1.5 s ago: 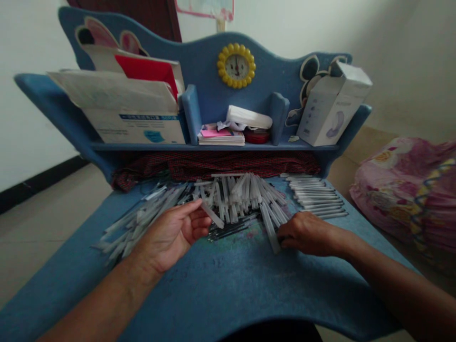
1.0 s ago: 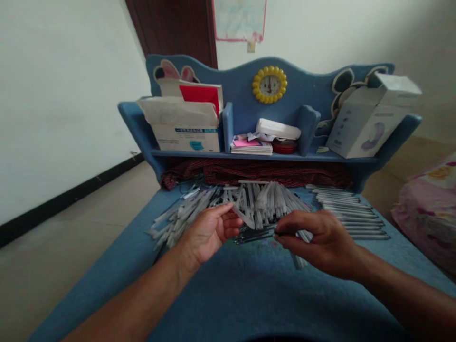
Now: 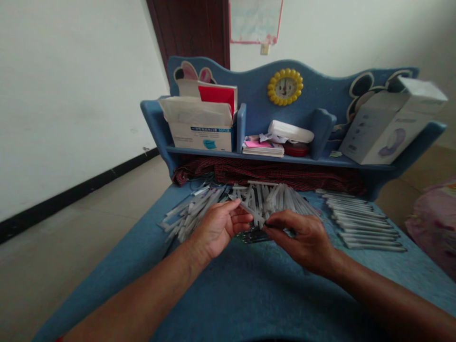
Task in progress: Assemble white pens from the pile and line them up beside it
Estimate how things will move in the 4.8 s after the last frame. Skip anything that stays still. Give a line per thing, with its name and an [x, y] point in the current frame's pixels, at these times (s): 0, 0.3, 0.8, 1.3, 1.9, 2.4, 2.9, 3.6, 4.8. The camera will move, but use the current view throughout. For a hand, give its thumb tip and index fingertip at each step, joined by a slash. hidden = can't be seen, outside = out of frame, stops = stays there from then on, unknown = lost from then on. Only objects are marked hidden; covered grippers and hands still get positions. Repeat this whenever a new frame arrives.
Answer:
translucent white pen: [251, 212] [251, 211] [249, 207] [245, 203] [246, 199] [241, 193] [243, 193] [244, 193] [257, 188]
left hand: [241, 202]/[245, 205] [242, 201]/[244, 205] [240, 201]/[241, 204] [238, 199]/[239, 201] [239, 197]/[240, 198] [233, 193]/[231, 193] [236, 194]/[233, 193] [239, 195]/[236, 192] [248, 183]/[253, 194]
right hand: [269, 231]/[266, 229] [269, 227]/[268, 225] [268, 223]/[266, 220] [265, 216]/[265, 214] [265, 210]/[267, 206] [262, 197]/[260, 197] [263, 194]/[264, 199] [266, 191]/[267, 203] [276, 187]/[281, 198]

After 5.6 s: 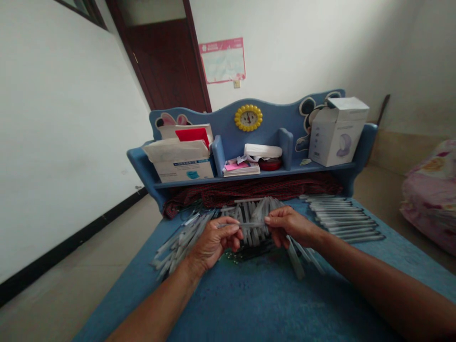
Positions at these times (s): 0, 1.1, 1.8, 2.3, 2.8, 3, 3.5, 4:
translucent white pen: [245, 224] [238, 223] [248, 215] [248, 216] [247, 222] [249, 220] [247, 222] [248, 225]
left hand: [240, 227]/[239, 225] [243, 225]/[242, 226] [221, 255]/[222, 257] [222, 255]/[224, 260] [225, 233]/[226, 235] [227, 229]/[226, 228] [229, 226]/[227, 222] [230, 225]/[229, 221]
right hand: [262, 219]/[271, 231] [256, 234]/[257, 238] [260, 228]/[263, 234] [260, 228]/[264, 235] [263, 229]/[267, 231] [266, 225]/[269, 228] [267, 226]/[269, 230] [266, 228]/[268, 232]

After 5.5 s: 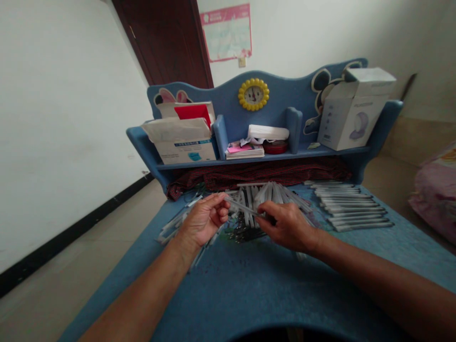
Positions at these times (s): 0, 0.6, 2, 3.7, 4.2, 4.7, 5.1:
translucent white pen: [243, 207] [247, 211] [246, 213] [327, 182] [326, 182] stops
left hand: [225, 196]/[226, 197] [231, 200]/[232, 202] [239, 201]/[236, 206] [226, 203]/[225, 206] unknown
right hand: [258, 219]/[259, 216] [257, 221]/[257, 220] [255, 221]/[261, 226] [342, 188]/[334, 188] unknown

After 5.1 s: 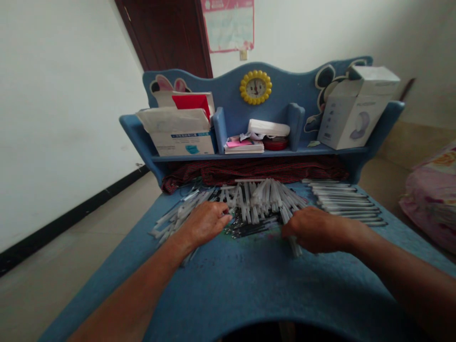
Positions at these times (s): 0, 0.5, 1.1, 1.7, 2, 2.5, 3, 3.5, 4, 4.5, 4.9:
translucent white pen: hidden [291, 236] [263, 229] [225, 200] [224, 199] [223, 200] [214, 195] [222, 200] [235, 210] [237, 203] [236, 201]
thin black ink refill: hidden hidden hidden hidden hidden [249, 230] [243, 219] [245, 219] [249, 223] hidden hidden
left hand: [231, 218]/[228, 222] [233, 219]/[230, 223] [255, 214]/[256, 226] [226, 193]/[225, 196] [225, 193]/[224, 197] [223, 194]/[221, 198] [212, 188]/[211, 193] [220, 194]/[220, 198] [235, 204]/[234, 210] [224, 196]/[229, 197] [226, 197]/[231, 198]
right hand: [303, 234]/[289, 242] [299, 230]/[289, 237] [271, 233]/[257, 238] [272, 228]/[274, 233] [271, 232]/[269, 238] [269, 237]/[266, 235] [267, 231]/[267, 234] [266, 232]/[264, 235] [261, 234]/[263, 235] [254, 217]/[256, 212] [263, 218]/[270, 221]

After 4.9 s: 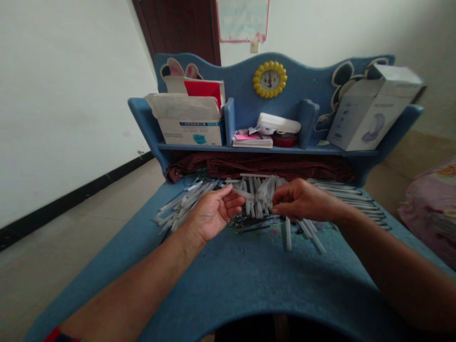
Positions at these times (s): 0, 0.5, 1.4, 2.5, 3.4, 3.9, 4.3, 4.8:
left hand: [233, 189]/[238, 190] [234, 191]/[238, 192] [239, 193]/[242, 196] [243, 195]/[243, 199] [239, 193]/[241, 193] stops
right hand: [271, 212]/[276, 215] [305, 226]/[298, 229] [261, 215]/[266, 213] [259, 219]/[263, 217] [256, 202]/[261, 215] [256, 206]/[260, 219] [255, 207]/[261, 212] [258, 202]/[262, 216]

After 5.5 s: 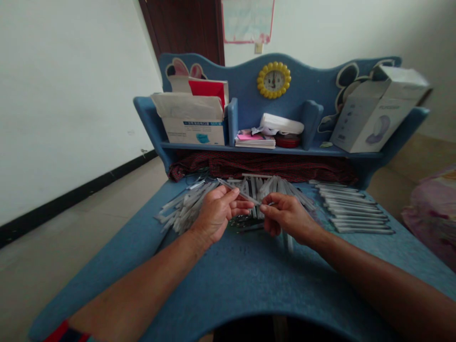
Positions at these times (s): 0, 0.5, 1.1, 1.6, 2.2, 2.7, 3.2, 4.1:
translucent white pen: [241, 194] [240, 192] [242, 190] [230, 182] [216, 180] [214, 186] [213, 189] [234, 203]
left hand: [240, 190]/[241, 192] [242, 192]/[241, 192] [244, 190]/[241, 189] [232, 180]/[232, 180] [220, 174]/[218, 177] [221, 177]/[221, 180] [221, 180]/[221, 185] [243, 200]/[242, 207]
right hand: [257, 207]/[261, 211] [259, 206]/[263, 217] [265, 206]/[263, 218] [277, 186]/[276, 197] [274, 204]/[278, 209] [226, 217]/[228, 221] [217, 228]/[217, 229] [267, 187]/[267, 184]

